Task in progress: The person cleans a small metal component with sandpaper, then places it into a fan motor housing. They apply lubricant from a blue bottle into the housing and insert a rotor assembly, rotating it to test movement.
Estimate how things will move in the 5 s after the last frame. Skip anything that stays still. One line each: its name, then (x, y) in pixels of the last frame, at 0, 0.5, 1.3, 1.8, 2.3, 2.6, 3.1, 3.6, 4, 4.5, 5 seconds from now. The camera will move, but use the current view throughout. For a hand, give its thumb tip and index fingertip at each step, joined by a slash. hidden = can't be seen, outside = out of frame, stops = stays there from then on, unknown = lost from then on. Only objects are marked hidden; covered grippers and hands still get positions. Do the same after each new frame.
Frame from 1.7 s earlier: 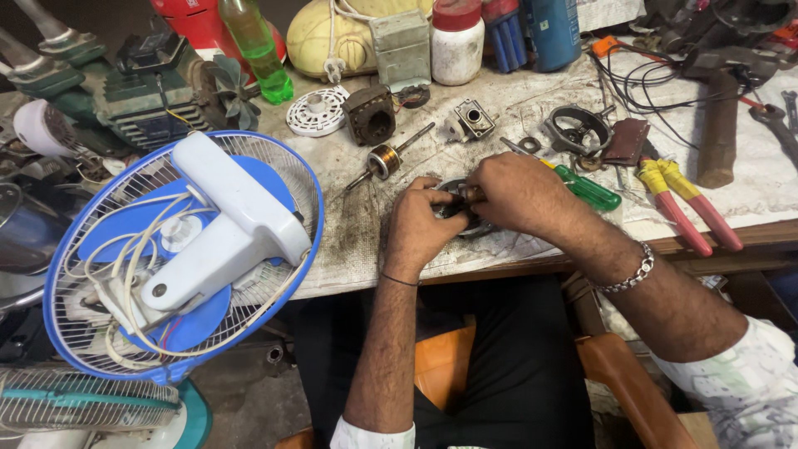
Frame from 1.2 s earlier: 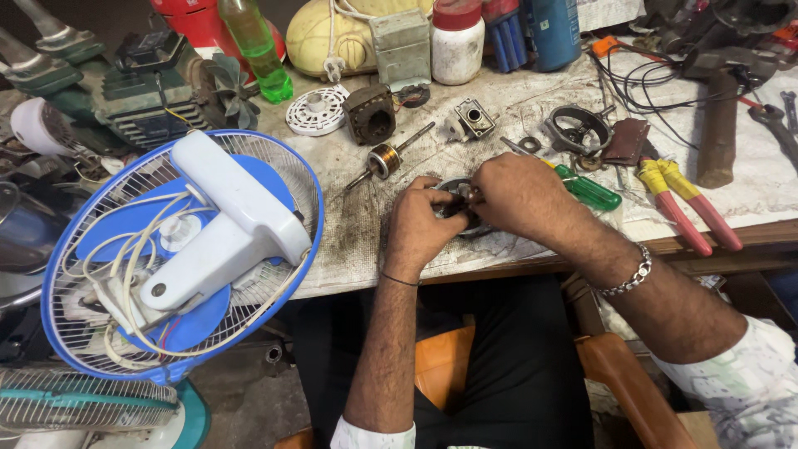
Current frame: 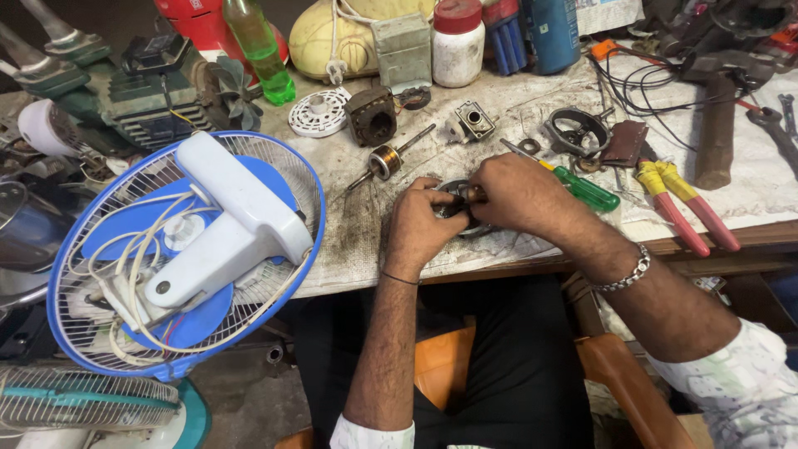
amber-handled screwdriver: (475, 193) (475, 194) (502, 151) (490, 159) (482, 166) (476, 167) (479, 170) (474, 168) (476, 162) (481, 168) (580, 131)
right hand: (481, 207)/(488, 202) (479, 208)/(487, 200) (489, 165)/(500, 117) (478, 173)/(483, 124) (465, 185)/(463, 129) (460, 185)/(460, 130) (455, 187)/(456, 131) (460, 178)/(459, 135) (467, 177)/(461, 120) (471, 182)/(469, 118) (558, 146)/(571, 124)

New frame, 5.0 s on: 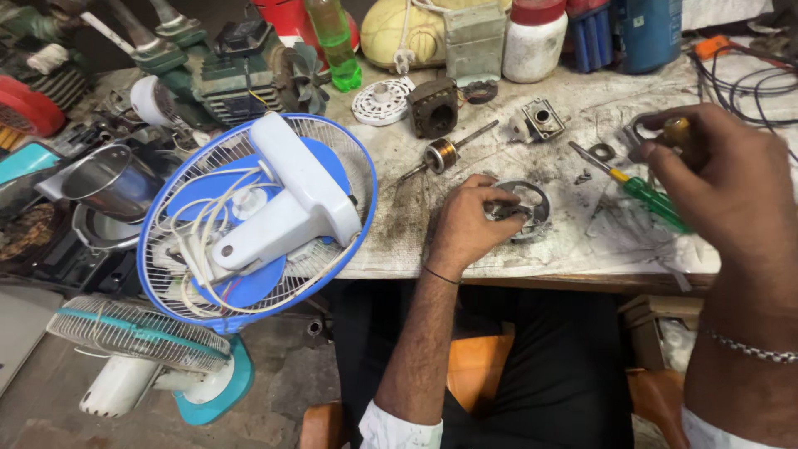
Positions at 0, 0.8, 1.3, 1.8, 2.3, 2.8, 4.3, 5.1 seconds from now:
amber-handled screwdriver: (680, 135) (595, 197) (513, 203) (514, 207) (508, 212) (507, 212) (509, 211) (563, 133)
round silver motor end housing: (516, 211) (515, 213) (515, 217) (516, 214) (514, 210) (511, 212) (513, 208) (533, 203)
left hand: (522, 223)/(513, 201) (496, 190)/(491, 162) (483, 191)/(490, 166) (486, 183)/(497, 164) (487, 181)/(497, 162) (487, 180)/(498, 162) (488, 179)/(500, 163) (496, 189)/(505, 193)
right hand: (649, 149)/(669, 126) (594, 217)/(604, 203) (526, 216)/(516, 201) (531, 217)/(515, 206) (531, 218)/(522, 209) (528, 212)/(519, 204) (536, 213)/(528, 206) (546, 148)/(570, 94)

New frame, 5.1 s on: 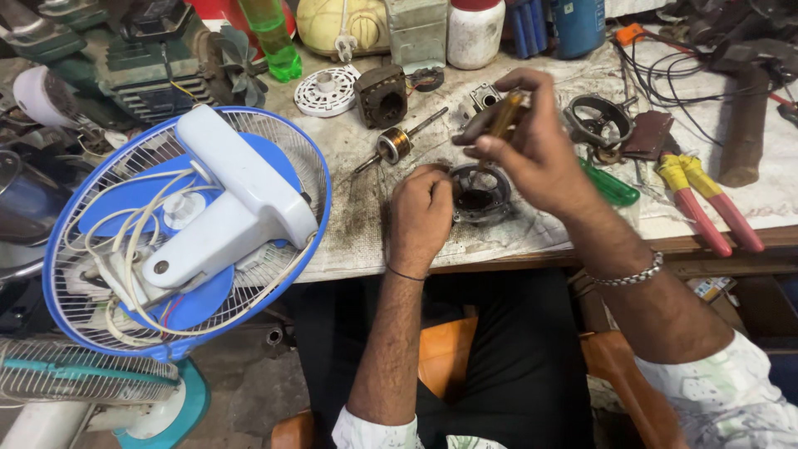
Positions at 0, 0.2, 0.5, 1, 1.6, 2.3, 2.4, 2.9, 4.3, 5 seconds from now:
amber-handled screwdriver: (500, 123) (486, 144) (489, 155) (471, 164) (466, 152) (459, 168) (463, 169) (458, 175) (469, 188) (465, 189)
round silver motor end housing: (478, 193) (475, 196) (475, 198) (470, 199) (471, 199) (460, 209) (457, 210) (444, 215) (450, 223) (448, 223)
left hand: (442, 181)/(450, 185) (443, 185)/(448, 195) (443, 185)/(450, 199) (440, 182)/(449, 187) (446, 186)/(450, 194) (461, 241)/(446, 205) (460, 243)/(444, 208) (463, 257)/(420, 193) (472, 262)/(454, 229) (473, 260)/(456, 226)
right hand: (485, 139)/(504, 84) (470, 157)/(483, 114) (473, 166)/(487, 128) (463, 189)/(452, 139) (456, 174)/(450, 116) (463, 183)/(444, 132) (467, 185)/(447, 134) (450, 195)/(440, 141) (471, 198)/(458, 147) (455, 210)/(443, 156)

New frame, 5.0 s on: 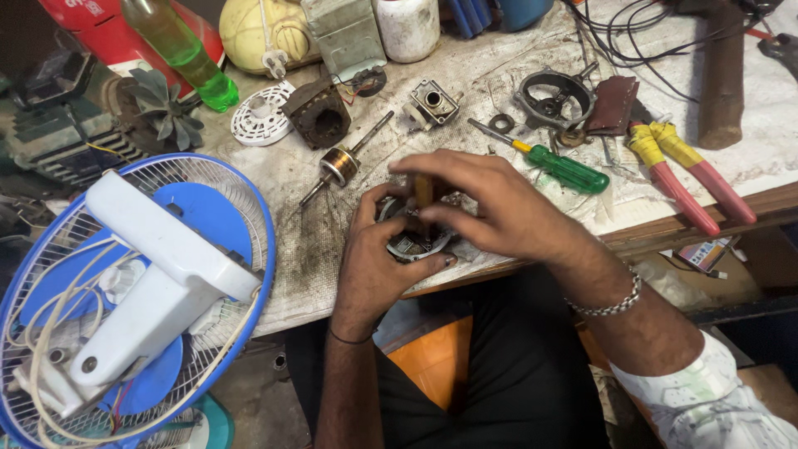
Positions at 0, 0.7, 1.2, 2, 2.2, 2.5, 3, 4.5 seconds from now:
amber-handled screwdriver: (424, 196) (425, 198) (422, 203) (456, 150) (483, 139) (462, 179) (426, 220) (432, 204)
round silver motor end housing: (419, 228) (418, 228) (417, 228) (418, 224) (416, 224) (403, 219) (406, 220) (404, 214)
left hand: (450, 264)/(428, 229) (445, 265)/(428, 229) (445, 262)/(425, 228) (437, 263)/(423, 233) (434, 261)/(419, 223) (424, 251)/(396, 194) (428, 252)/(394, 188) (428, 246)/(405, 226)
right hand: (418, 220)/(393, 166) (420, 220)/(392, 171) (414, 224)/(387, 176) (444, 174)/(434, 109) (468, 160)/(456, 121) (455, 201)/(454, 186) (432, 238)/(435, 224) (422, 228)/(420, 211)

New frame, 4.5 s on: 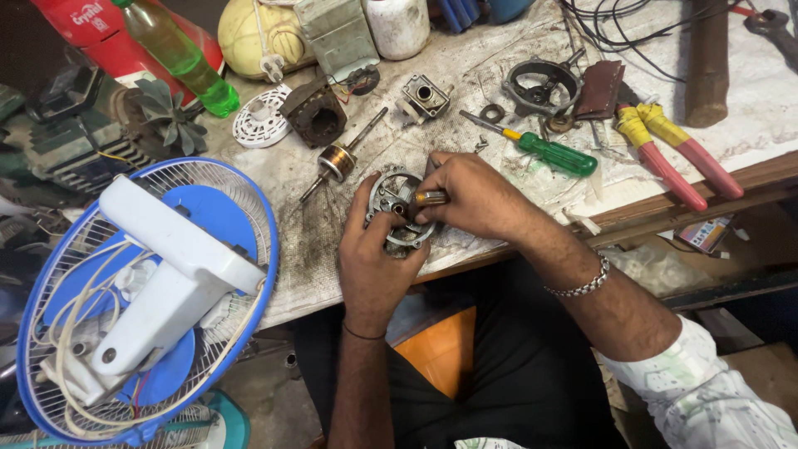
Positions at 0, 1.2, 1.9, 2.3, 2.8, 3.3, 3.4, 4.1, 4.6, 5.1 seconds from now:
amber-handled screwdriver: (429, 198) (415, 216) (415, 212) (414, 210) (419, 208) (487, 104) (471, 136) (448, 187) (437, 195) (438, 193)
left hand: (426, 240)/(403, 221) (422, 244)/(401, 218) (428, 241)/(375, 194) (434, 239)/(368, 190) (435, 238)/(367, 187) (415, 232)/(361, 169) stops
right hand: (420, 223)/(418, 206) (422, 228)/(420, 207) (417, 226)/(424, 207) (418, 225)/(423, 207) (422, 226)/(428, 209) (467, 133)/(495, 65) (457, 148)/(490, 92) (439, 199)/(453, 163) (439, 201)/(447, 139) (448, 188)/(444, 143)

